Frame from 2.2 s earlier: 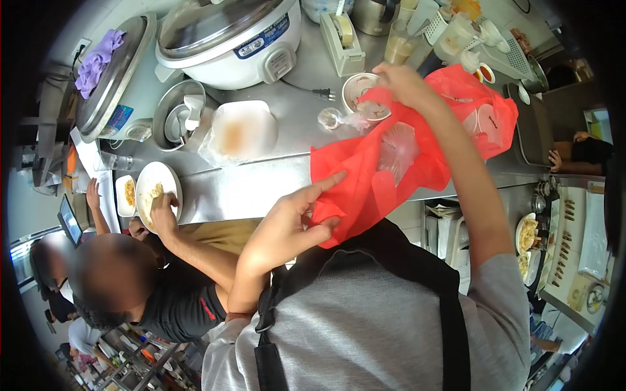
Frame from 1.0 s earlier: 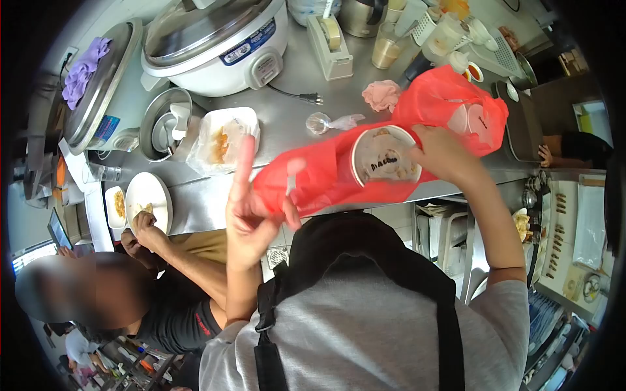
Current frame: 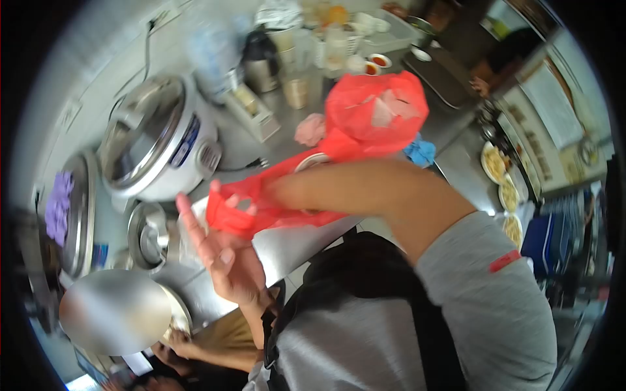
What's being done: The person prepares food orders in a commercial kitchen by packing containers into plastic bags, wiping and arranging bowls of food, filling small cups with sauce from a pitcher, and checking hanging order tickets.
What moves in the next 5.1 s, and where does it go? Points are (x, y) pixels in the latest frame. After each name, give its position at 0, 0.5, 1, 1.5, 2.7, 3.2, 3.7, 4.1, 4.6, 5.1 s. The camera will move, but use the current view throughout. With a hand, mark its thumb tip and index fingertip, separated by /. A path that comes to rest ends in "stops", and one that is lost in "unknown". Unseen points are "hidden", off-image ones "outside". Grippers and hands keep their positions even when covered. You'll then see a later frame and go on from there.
red plastic bag: (279, 194) (298, 182) stops
large white bowl of noodle soup: (513, 233) (513, 233) (513, 233) (504, 238) (470, 141) (470, 141) (466, 140) (468, 139) (471, 141) (473, 141)
blue cloth: (421, 151) (421, 151) (421, 151) (421, 151) (428, 164) (484, 192) (479, 158) (483, 160) (484, 159) (484, 165)
left hand: (230, 253)/(185, 195) (177, 211)/(146, 207) (484, 185)/(482, 186) (491, 221)/(489, 219) (429, 158)/(427, 155) (490, 125)/(488, 124) (472, 124)/(469, 124) (474, 125)/(471, 124) (471, 121)/(466, 119) (456, 119)/(451, 122)
right hand: (267, 216)/(263, 215) (407, 175)/(409, 173) (549, 226)/(543, 221) (510, 250)/(507, 248) (471, 173)/(467, 172) (490, 181)/(489, 186) (482, 131)/(478, 135) (482, 138)/(484, 141) (481, 162)/(482, 167) (477, 163)/(475, 170)

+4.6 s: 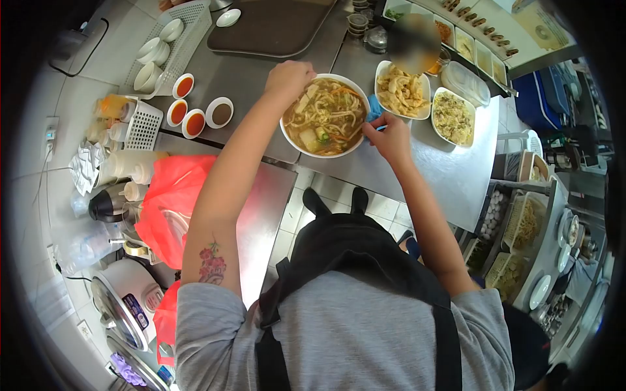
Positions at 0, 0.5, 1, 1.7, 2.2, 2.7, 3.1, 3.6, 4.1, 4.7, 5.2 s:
large white bowl of noodle soup: (326, 115) (327, 116) (321, 116) (315, 111) (324, 114) (326, 93) (324, 84) stops
blue cloth: (376, 110) (378, 124) (357, 156) (276, 150) (271, 151) (271, 151) (271, 151) (282, 142) (285, 143) (278, 149) (278, 148)
small metal garnish spoon: hidden hidden hidden hidden hidden hidden hidden (425, 16) (350, 44) (427, 22) (424, 22)
left hand: (315, 75)/(309, 75) (286, 100)/(286, 103) (279, 115)/(286, 120) (257, 156)/(249, 140) (313, 151)/(305, 146) (317, 130)/(295, 117) (307, 116)/(300, 108) (288, 126)/(280, 116) (268, 135)/(267, 126) (262, 153)/(257, 141) (262, 150)/(259, 139)
right hand: (366, 126)/(375, 130) (356, 140)/(361, 147) (324, 155)/(326, 160) (334, 50)/(330, 45) (401, 20)/(406, 20) (411, 13)/(409, 12) (414, 19)/(410, 17) (429, 15)/(424, 18) (388, 57)/(376, 51) (432, 26)/(434, 26) (431, 22)/(431, 22)

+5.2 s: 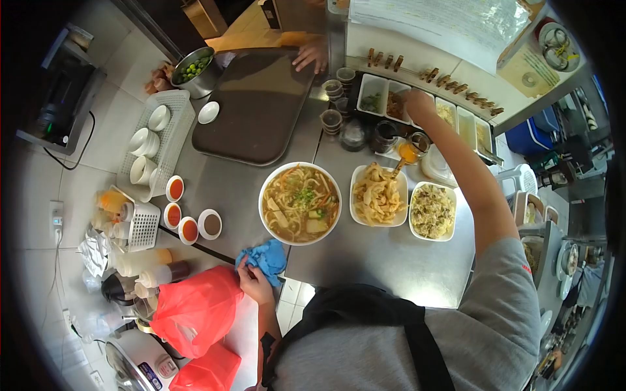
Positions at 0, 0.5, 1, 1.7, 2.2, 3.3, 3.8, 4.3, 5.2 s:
blue cloth: (265, 259) (265, 259) (266, 258) (268, 267) (343, 263) (388, 248) stops
small metal garnish spoon: (401, 103) (411, 101) (323, 182) hidden hidden hidden hidden hidden hidden
left hand: (251, 266)/(246, 256) (250, 267)/(246, 257) (257, 262)/(247, 256) (260, 270)/(253, 270) (325, 295)/(329, 279) (253, 222)/(264, 212) (255, 221)/(267, 208) unknown
right hand: (408, 101)/(408, 101) (427, 108)/(420, 101) (360, 182)/(346, 175) (398, 111)/(396, 105) (351, 273)/(348, 264) (345, 206)/(338, 192) (345, 212)/(339, 198) stops

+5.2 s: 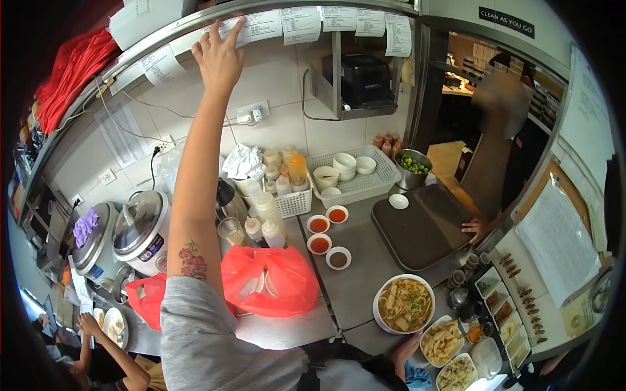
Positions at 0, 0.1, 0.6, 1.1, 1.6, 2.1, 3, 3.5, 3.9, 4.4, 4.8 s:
large white bowl of noodle soup: (405, 303) (405, 303) (405, 303) (405, 303) (405, 303) (405, 303) (405, 303) (405, 303) (405, 303) (401, 301) (396, 293)
white dish of fried strips: (442, 340) (442, 340) (442, 340) (442, 340) (443, 339) (470, 329) (428, 200) stops
white dish of fried rice: (457, 374) (457, 374) (457, 374) (457, 374) (457, 375) (462, 378) (448, 227) (450, 231) stops
wooden clothespin: hidden hidden hidden hidden hidden hidden hidden (544, 330) (542, 330) (473, 325) (422, 310)
left hand: (238, 48)/(243, 20) (237, 48)/(244, 19) (393, 222)/(399, 218) (394, 280)/(394, 287) (429, 341)/(425, 340) (448, 317)/(447, 327) (416, 196)/(415, 197) (412, 223)/(413, 232) (372, 285)/(375, 284) (375, 292)/(378, 282) (367, 280)/(368, 278)
right hand: (420, 332)/(420, 325) (419, 332)/(419, 325) (424, 333)/(424, 325) (440, 368)/(432, 374) (461, 388)/(461, 384) outside/(460, 386) (452, 236)/(446, 236) (538, 320)/(534, 321) (541, 333)/(545, 327) (482, 330)/(480, 328) (434, 311)/(428, 310)

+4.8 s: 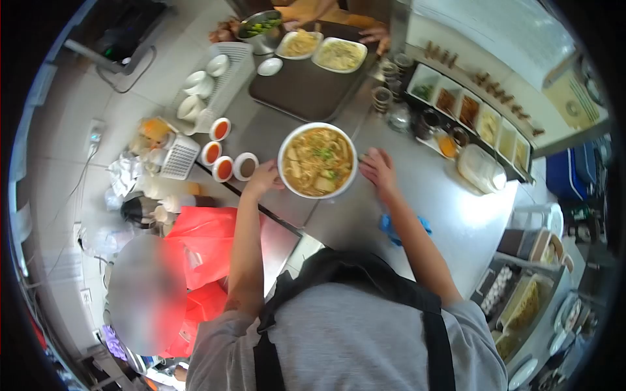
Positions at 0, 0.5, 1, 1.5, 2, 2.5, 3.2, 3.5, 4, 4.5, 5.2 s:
blue cloth: (393, 229) (393, 229) (393, 229) (393, 229) (393, 229) (374, 228) (422, 242) (438, 247) (426, 241) (430, 245) (430, 245)
paper order ticket: hidden hidden (49, 134) (379, 190) (380, 193) (234, 112) hidden (21, 201) hidden hidden hidden
left hand: (281, 169)/(283, 164) (42, 156)/(43, 151) (41, 181)/(28, 168) (369, 208)/(371, 187) (370, 209)/(371, 184) (206, 143)/(197, 116) unknown
right hand: (375, 151)/(372, 152) (336, 194)/(348, 171) (329, 184)/(333, 170) (381, 199)/(384, 197) (392, 199)/(394, 199) (382, 241)/(382, 235) (438, 231)/(441, 230) (439, 244)/(444, 239) (431, 234)/(436, 233) (391, 199)/(388, 190) (456, 207)/(456, 202)

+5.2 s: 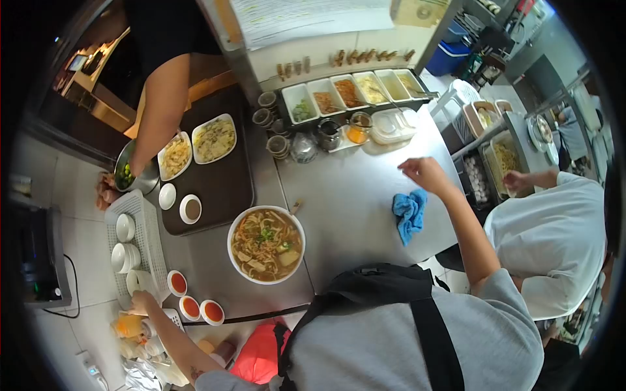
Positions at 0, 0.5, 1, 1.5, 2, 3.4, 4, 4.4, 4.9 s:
small white cup: (139, 283) (241, 231) (333, 219) (333, 219) (333, 219) (333, 219) (371, 188) (397, 169) (388, 174)
metal tongs: (424, 95) (424, 95) (423, 88) (450, 99) (454, 127) (430, 134) (437, 137) (422, 173) (445, 152)
clear plastic container with hinged lid: (393, 126) (393, 126) (393, 126) (390, 126) (395, 126) (405, 131) stops
left hand: (139, 293)/(136, 296) (238, 219)/(234, 211) (389, 165)/(379, 166) (421, 127)/(398, 114) (422, 118)/(404, 115) (392, 185)/(377, 170) (394, 197)/(369, 176) (415, 183)/(396, 158) (407, 185)/(387, 161)
right hand: (406, 172)/(402, 169) (428, 120)/(425, 106) (425, 95)/(427, 91) (450, 102)/(450, 95) (461, 133)/(460, 130) (437, 138)/(435, 134) (446, 142)/(443, 137) (434, 178)/(429, 170) (449, 161)/(447, 150)

